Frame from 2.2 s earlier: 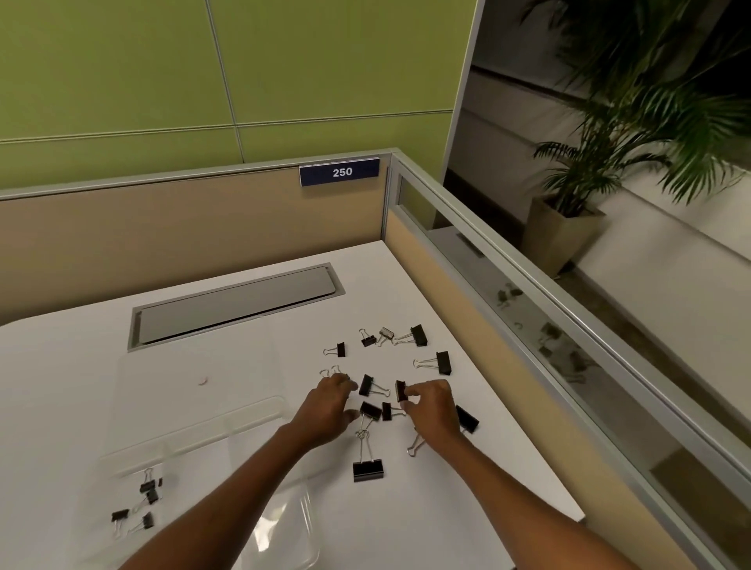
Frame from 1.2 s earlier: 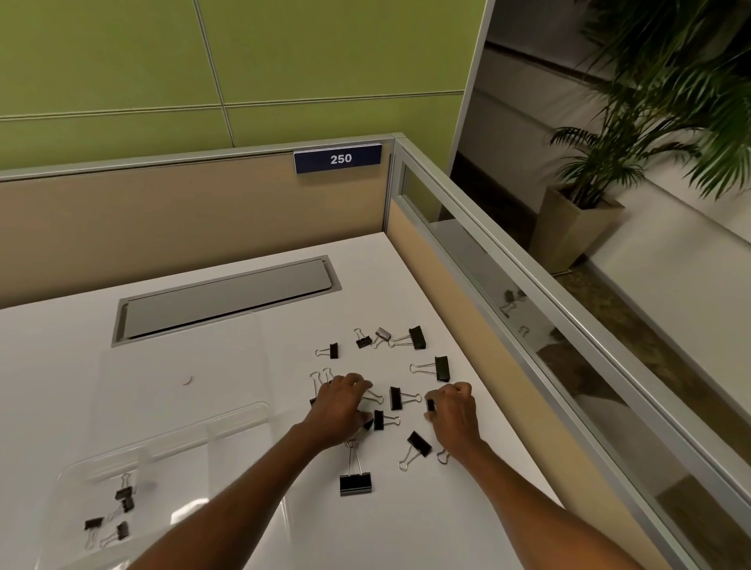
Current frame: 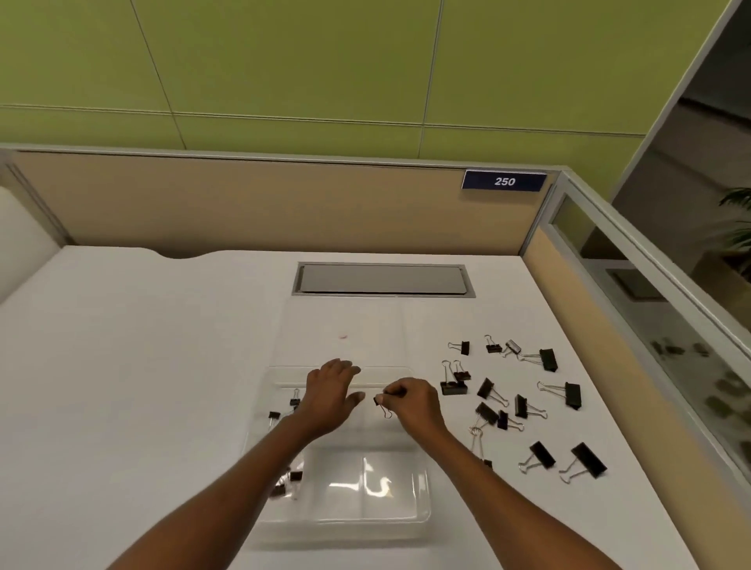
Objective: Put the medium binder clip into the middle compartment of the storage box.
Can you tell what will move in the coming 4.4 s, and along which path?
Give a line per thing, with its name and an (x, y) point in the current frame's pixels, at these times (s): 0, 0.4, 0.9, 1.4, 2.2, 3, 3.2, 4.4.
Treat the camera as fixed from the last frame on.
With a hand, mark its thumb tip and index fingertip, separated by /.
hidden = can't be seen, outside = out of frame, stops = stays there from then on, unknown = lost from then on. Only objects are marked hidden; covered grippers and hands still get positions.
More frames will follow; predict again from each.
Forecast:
small black binder clip: (379, 402) (309, 438) (292, 457) stops
left hand: (362, 390)/(356, 365) (303, 405)/(297, 386) (318, 406)/(320, 385) (395, 398)/(392, 379) (465, 399)/(460, 379) (455, 367)/(470, 358) (456, 365)/(472, 359) (440, 383)/(459, 377)
right hand: (376, 398)/(384, 397) (301, 434)/(312, 434) (300, 440)/(311, 433) (392, 422)/(398, 415) (492, 423)/(496, 422) (495, 422)/(501, 402) (496, 421)/(500, 405) (506, 421)/(513, 417)

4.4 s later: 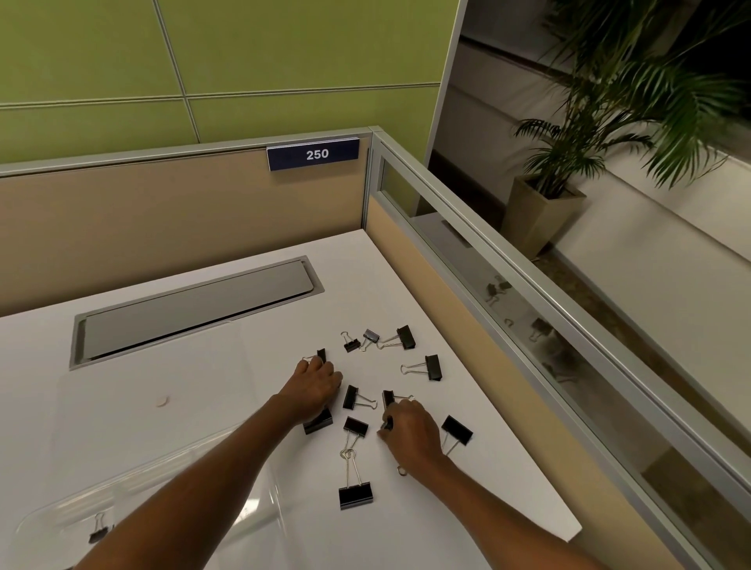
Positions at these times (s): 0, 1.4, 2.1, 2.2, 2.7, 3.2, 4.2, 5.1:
medium black binder clip: (388, 422) (243, 449) (177, 503) (172, 506) (181, 501) stops
medium black binder clip: hidden (206, 461) (155, 514) (148, 510) hidden hidden hidden (149, 501)
left hand: (303, 411)/(321, 396) (210, 452)/(201, 461) (133, 512)/(136, 513) (131, 515)/(139, 506) (166, 467)/(167, 451) (264, 400)/(259, 384) (319, 357)/(320, 336) (314, 358)/(314, 352)
right hand: (378, 428)/(384, 419) (230, 454)/(242, 460) (149, 513)/(164, 504) (150, 513)/(164, 495) (193, 474)/(206, 449) (291, 404)/(299, 393) (343, 342)/(356, 344) (346, 355)/(353, 341)

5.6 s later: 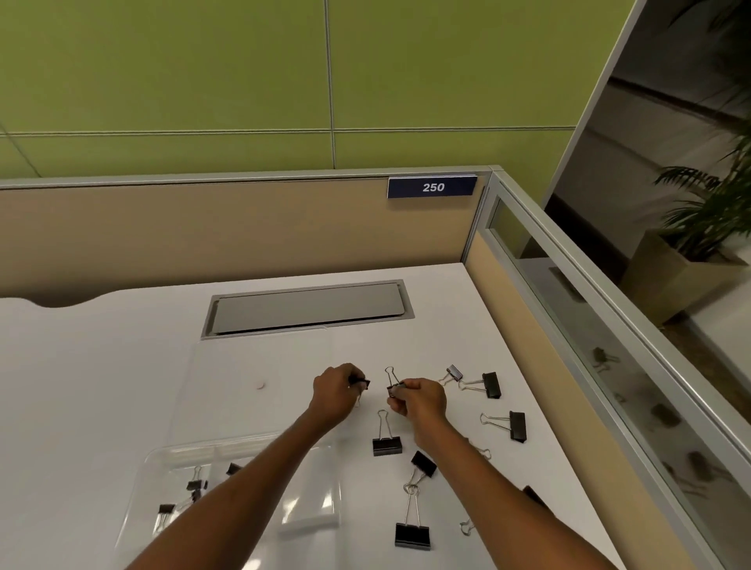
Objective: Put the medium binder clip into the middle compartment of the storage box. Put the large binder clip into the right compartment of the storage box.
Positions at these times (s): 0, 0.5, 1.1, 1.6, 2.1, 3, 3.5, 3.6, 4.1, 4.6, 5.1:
medium black binder clip: (360, 383) (273, 425) (228, 486) (229, 491) (225, 502) stops
medium black binder clip: (395, 388) (323, 427) (269, 482) (251, 488) (261, 492) stops
shiny medium binder clip: (453, 373) (453, 373) (453, 373) (453, 373) (453, 373) (453, 373) (453, 373) (453, 373) (441, 372) (429, 371) (416, 371)
left hand: (364, 382)/(364, 381) (273, 419)/(276, 426) (229, 478)/(228, 477) (222, 470)/(228, 448) (217, 463)/(229, 439) (362, 402)/(360, 378) (409, 379)/(403, 360) (413, 376)/(406, 358) (419, 369)/(410, 351) (413, 366)/(408, 351) (384, 368)/(374, 354)
right hand: (393, 395)/(396, 390) (322, 437)/(317, 435) (261, 485)/(258, 497) (255, 477)/(260, 482) (254, 469)/(262, 454) (413, 408)/(405, 419) (454, 372)/(460, 376) (454, 369)/(465, 370) (440, 364)/(454, 372) (440, 380)/(442, 373) (406, 376)/(411, 366)

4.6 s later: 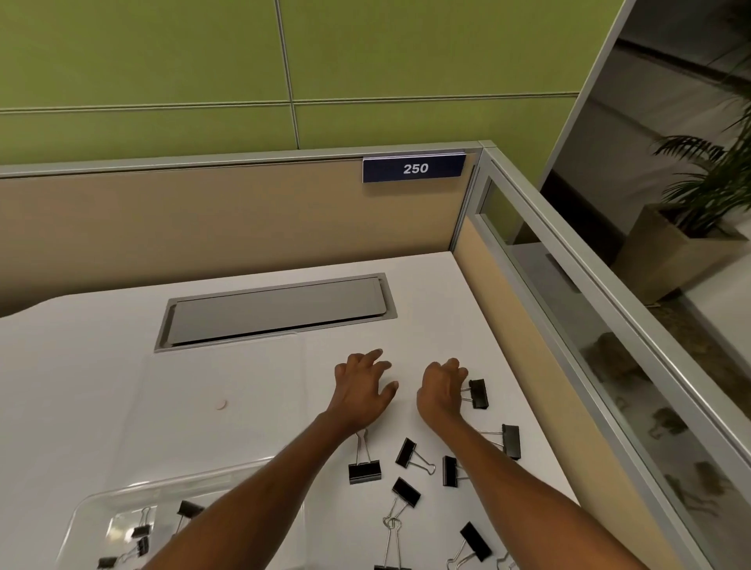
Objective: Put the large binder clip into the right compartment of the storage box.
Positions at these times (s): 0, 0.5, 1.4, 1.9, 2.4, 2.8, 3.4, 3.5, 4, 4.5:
shiny medium binder clip: (413, 383) (398, 384) (229, 483) hidden hidden hidden (199, 531) stops
left hand: (394, 380)/(389, 361) (359, 390)/(350, 369) (186, 485)/(196, 444) (152, 525)/(172, 471) (228, 528)/(248, 467) (316, 523)/(315, 465) (396, 517)/(388, 473) (402, 509)/(396, 472) (418, 520)/(402, 497) (400, 522)/(391, 506)
right hand: (426, 391)/(428, 382) (387, 391)/(392, 379) (218, 495)/(224, 483) (192, 526)/(202, 501) (276, 518)/(281, 499) (354, 509)/(355, 497) (449, 519)/(455, 504) (464, 523)/(471, 508) (473, 545)/(492, 527) (474, 544)/(486, 544)

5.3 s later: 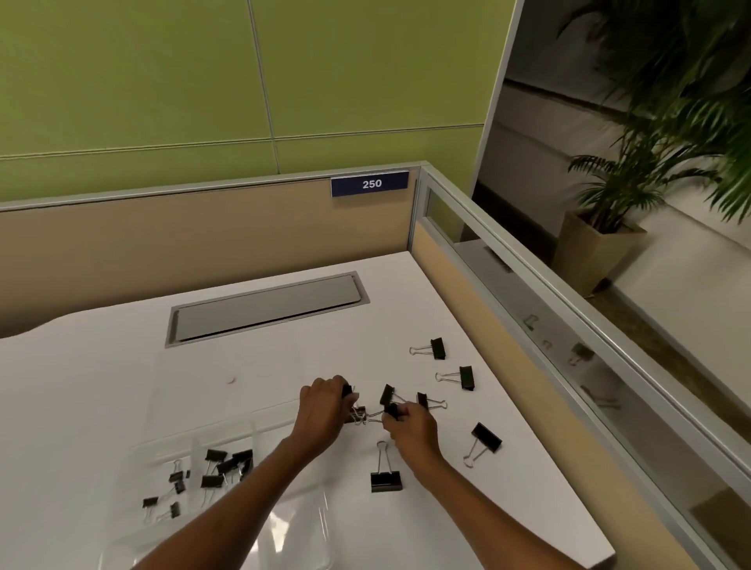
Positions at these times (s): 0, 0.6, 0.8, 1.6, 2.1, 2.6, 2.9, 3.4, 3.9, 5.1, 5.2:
black binder clip: (347, 394) (242, 468) (222, 504) (225, 539) stops
black binder clip: (392, 411) (289, 447) (263, 474) (245, 539) outside stops
black binder clip: (387, 395) (387, 395) (387, 395) (387, 395) (387, 395) (387, 395) (387, 395) (387, 395) (386, 395) (367, 389) (358, 389)
black binder clip: (424, 401) (424, 401) (424, 401) (424, 401) (424, 401) (424, 401) (424, 401) (424, 401) (421, 400) (410, 397) (398, 395)
left hand: (354, 388)/(346, 388) (251, 469)/(237, 469) (236, 500)/(226, 486) (207, 493)/(205, 502) (208, 491)/(215, 501) (257, 451)/(261, 458) (303, 420)/(304, 422) (359, 390)/(362, 382) (378, 395)/(386, 373) (360, 389)/(368, 380) (354, 388)/(361, 380)
right hand: (383, 417)/(388, 417) (286, 445)/(292, 442) (264, 469)/(266, 475) (243, 529)/(246, 535) (223, 531)/(233, 524) (282, 475)/(287, 464) (335, 436)/(338, 427) (407, 409)/(410, 401) (420, 404)/(423, 386) (410, 397)/(410, 388) (400, 398)/(399, 386)

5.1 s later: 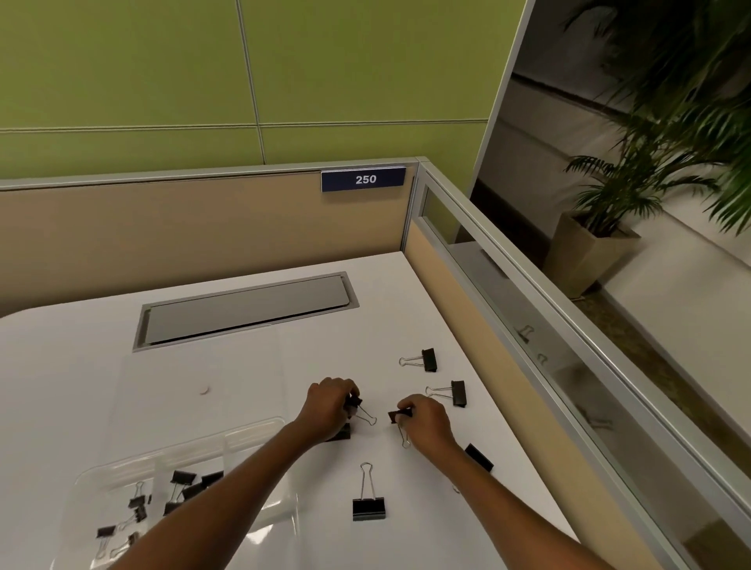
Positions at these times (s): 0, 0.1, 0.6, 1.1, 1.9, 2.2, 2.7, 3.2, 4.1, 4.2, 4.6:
black binder clip: (353, 404) (343, 406) (261, 438) (195, 509) outside outside outside hidden hidden hidden hidden
black binder clip: (399, 415) (386, 413) (311, 438) (238, 493) (206, 559) (207, 565) outside outside hidden hidden hidden
left hand: (346, 405)/(355, 395) (339, 405)/(347, 396) (258, 439)/(269, 423) (192, 518)/(197, 489) (173, 562)/(186, 526) (178, 547)/(192, 520) (209, 516)/(219, 477) (290, 472)/(288, 437) (350, 427)/(326, 412) (352, 426)/(328, 410) (352, 432)/(331, 414)
right hand: (400, 416)/(400, 406) (388, 418)/(388, 404) (310, 444)/(309, 431) (237, 504)/(239, 487) (199, 559)/(209, 539) (199, 565)/(205, 547) (228, 541)/(236, 503) (313, 489)/(322, 471) (349, 504)/(383, 497) (350, 506)/(384, 496) (366, 505)/(384, 493)

